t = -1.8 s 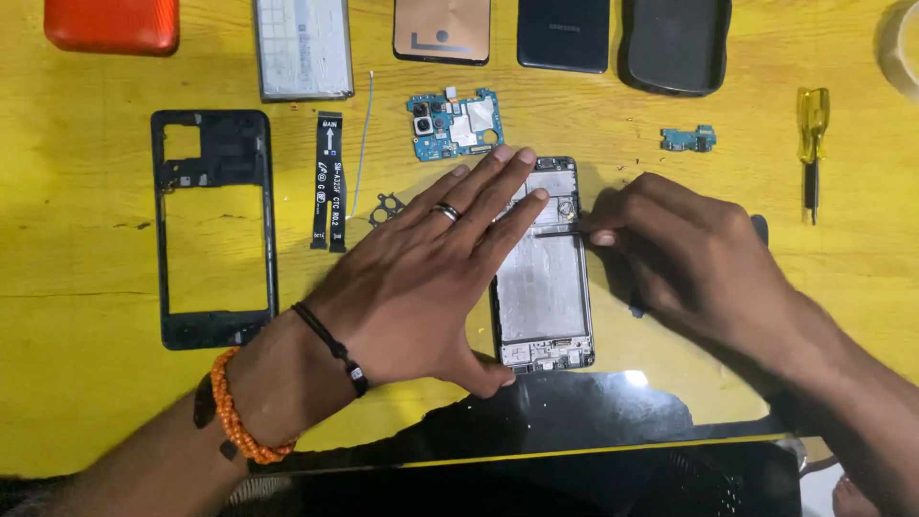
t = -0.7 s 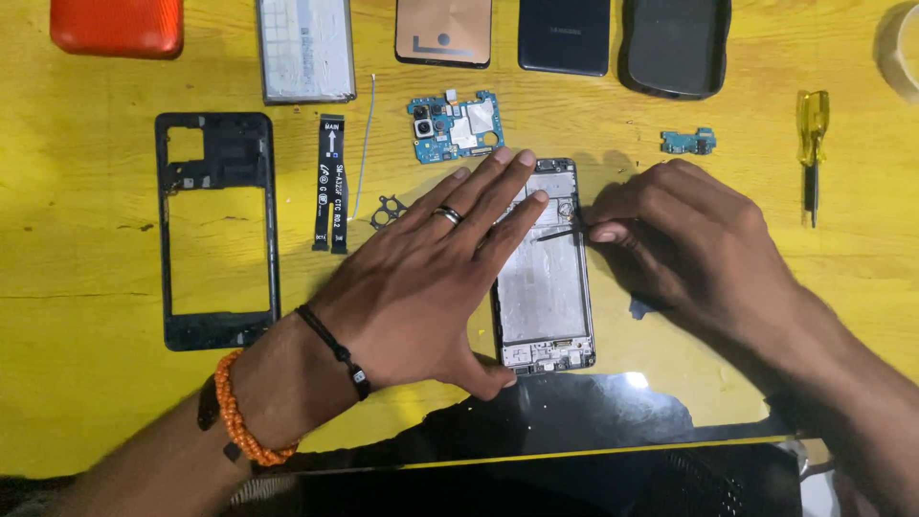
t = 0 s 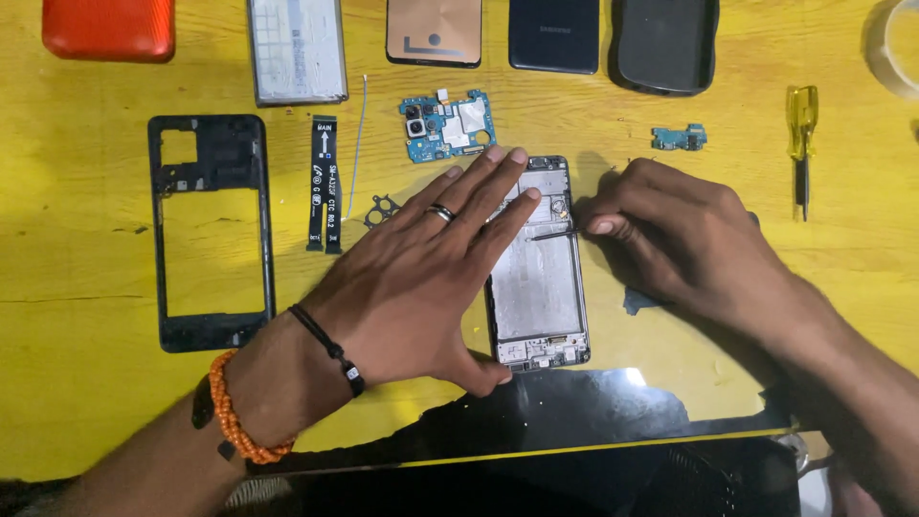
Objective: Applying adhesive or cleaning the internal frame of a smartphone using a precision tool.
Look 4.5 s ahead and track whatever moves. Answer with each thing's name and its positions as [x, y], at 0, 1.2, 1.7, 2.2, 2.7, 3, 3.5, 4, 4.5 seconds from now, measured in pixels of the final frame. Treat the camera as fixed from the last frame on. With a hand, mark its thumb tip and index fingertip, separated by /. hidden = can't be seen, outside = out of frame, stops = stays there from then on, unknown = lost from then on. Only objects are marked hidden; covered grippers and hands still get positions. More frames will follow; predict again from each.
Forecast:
thin metal precision screwdriver: [574, 231] [580, 228] [582, 227] [584, 230] [588, 235] [586, 232] [583, 235] [587, 236] [588, 246]
right hand: [598, 231]/[587, 224] [607, 255]/[583, 222] [607, 251]/[586, 194] [617, 245]/[600, 218] [623, 273]/[614, 216] [618, 248]/[598, 219] [623, 242]/[595, 219] [627, 248]/[597, 227] [617, 267]/[600, 232]

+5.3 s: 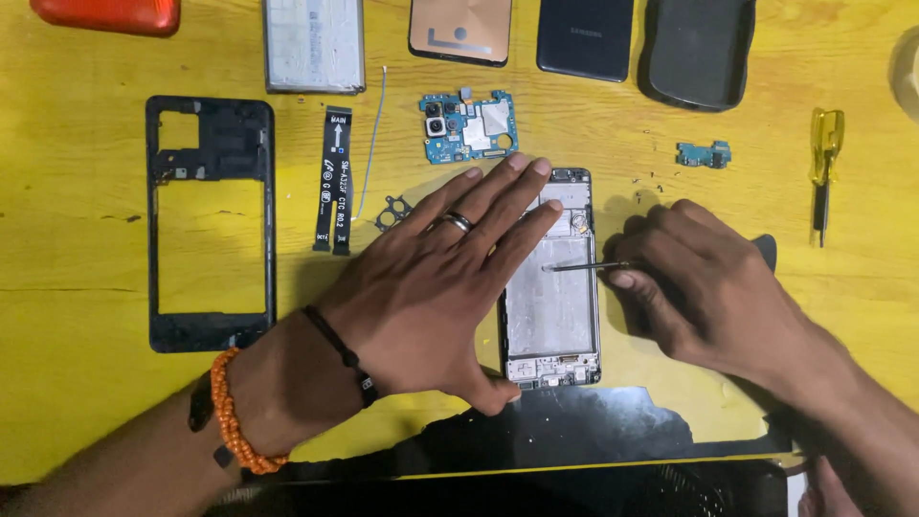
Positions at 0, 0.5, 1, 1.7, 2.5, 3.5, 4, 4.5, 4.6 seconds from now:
thin metal precision screwdriver: [606, 266] [603, 269] [620, 304] [643, 249] [597, 275] [618, 256] [608, 257] [622, 265] [621, 264]
left hand: [514, 410]/[557, 202] [516, 409]/[554, 200] [514, 410]/[556, 200] [512, 405]/[556, 223] [513, 398]/[550, 218] stops
right hand: [617, 278]/[617, 263] [612, 291]/[612, 270] [654, 306]/[630, 304] [651, 269]/[657, 242] [628, 315]/[606, 266] [639, 280]/[638, 255] [641, 287]/[617, 258] [649, 262]/[628, 259] [622, 297]/[623, 250]

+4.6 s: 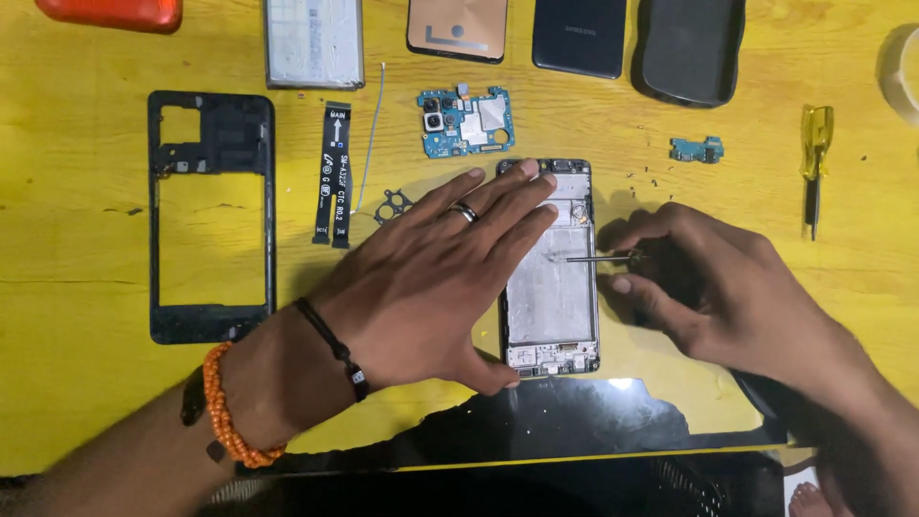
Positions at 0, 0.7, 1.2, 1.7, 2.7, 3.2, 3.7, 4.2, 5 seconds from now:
thin metal precision screwdriver: [615, 258] [611, 276] [603, 275] [607, 270] [600, 271] [607, 284] [597, 277] [599, 280] [628, 259]
right hand: [616, 291]/[617, 245] [633, 261]/[619, 274] [618, 282]/[612, 276] [611, 289]/[619, 270] [633, 273]/[616, 275] [617, 293]/[611, 278] [619, 280]/[614, 275] [614, 287]/[610, 280] [661, 273]/[651, 277]

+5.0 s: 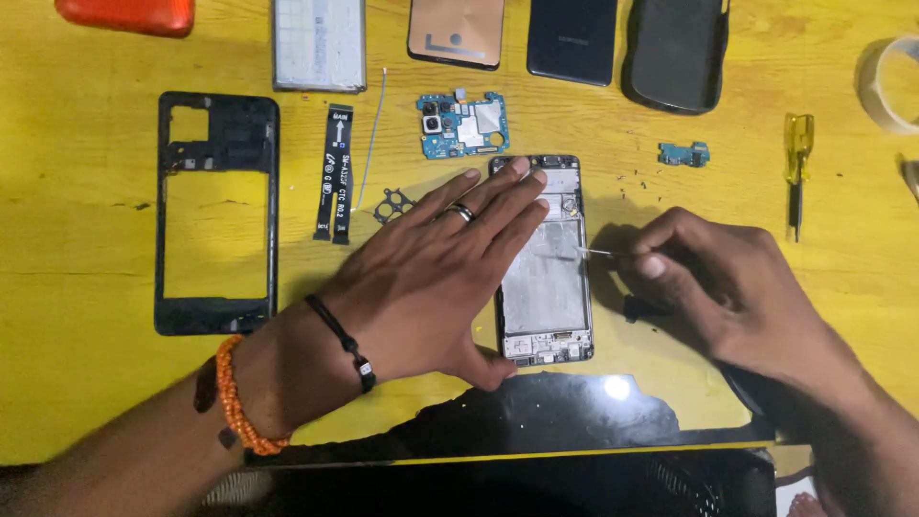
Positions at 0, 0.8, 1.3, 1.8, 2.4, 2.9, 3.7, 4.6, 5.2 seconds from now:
thin metal precision screwdriver: [617, 256] [584, 254] [580, 253] [592, 272] [604, 250] [596, 263] [594, 273] [620, 273] [593, 276]
right hand: [649, 268]/[640, 273] [588, 284]/[593, 253] [602, 274]/[585, 247] [613, 261]/[597, 267] [613, 264]/[601, 244] [605, 275]/[594, 263] [615, 279]/[613, 279] [610, 296]/[618, 278] [609, 296]/[600, 282]

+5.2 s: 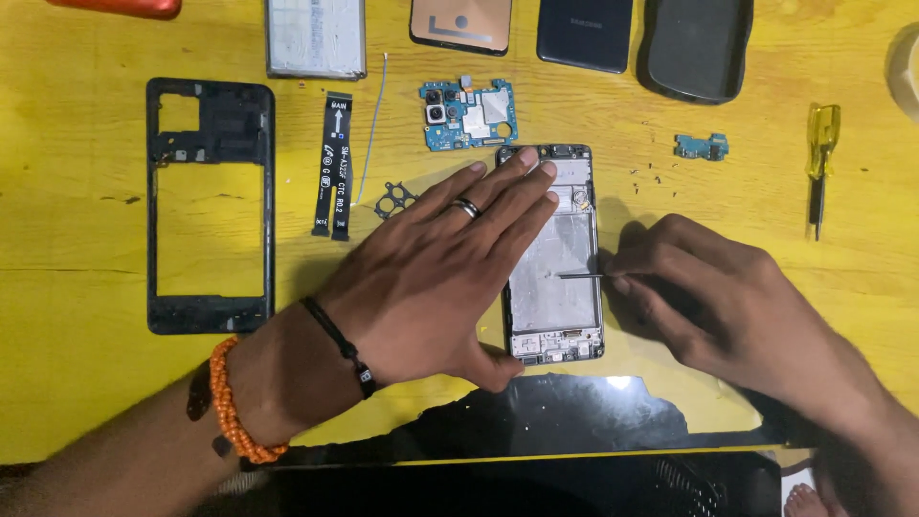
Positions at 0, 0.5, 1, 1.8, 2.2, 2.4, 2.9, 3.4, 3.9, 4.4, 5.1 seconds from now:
thin metal precision screwdriver: [602, 276] [599, 259] [603, 255] [628, 250] [602, 257] [602, 264] [608, 267] [606, 275] [619, 285] [614, 281] [601, 285]
silver smartphone internal frame: [551, 254] [547, 234] stops
left hand: [522, 389]/[550, 194] [524, 361]/[556, 185] [531, 364]/[553, 182] [538, 370]/[559, 190] [535, 369]/[559, 189] stops
right hand: [618, 298]/[609, 282] [625, 290]/[614, 252] [652, 268]/[604, 251] [679, 252]/[627, 247] [659, 272]/[614, 259] [663, 279]/[610, 264] [616, 289]/[612, 271] [646, 264]/[619, 277] [636, 270]/[623, 286] [617, 296]/[615, 277] [616, 297]/[613, 285]

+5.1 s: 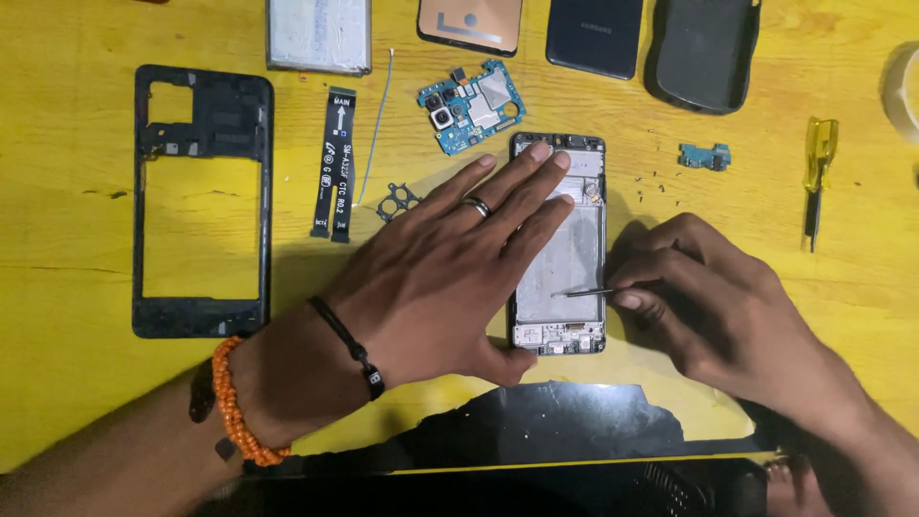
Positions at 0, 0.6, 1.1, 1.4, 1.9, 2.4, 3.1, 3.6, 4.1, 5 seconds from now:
thin metal precision screwdriver: [607, 292] [619, 297] [612, 295] [616, 311] [663, 297] [644, 303] [744, 233] [722, 230] [743, 230] [614, 265]
left hand: [534, 379]/[570, 194] [535, 374]/[571, 196] [536, 376]/[572, 193] [534, 377]/[573, 195] [539, 377]/[578, 196] [624, 311]/[601, 278] [563, 152]/[626, 137] [555, 185]/[604, 183] unknown
right hand: [622, 304]/[620, 292] [612, 320]/[617, 292] [673, 305]/[634, 304] [640, 292]/[624, 310] [690, 276]/[673, 303] [667, 292]/[635, 302] [770, 245]/[734, 243] [752, 237]/[711, 239] [777, 238]/[731, 244] [637, 285]/[620, 259]

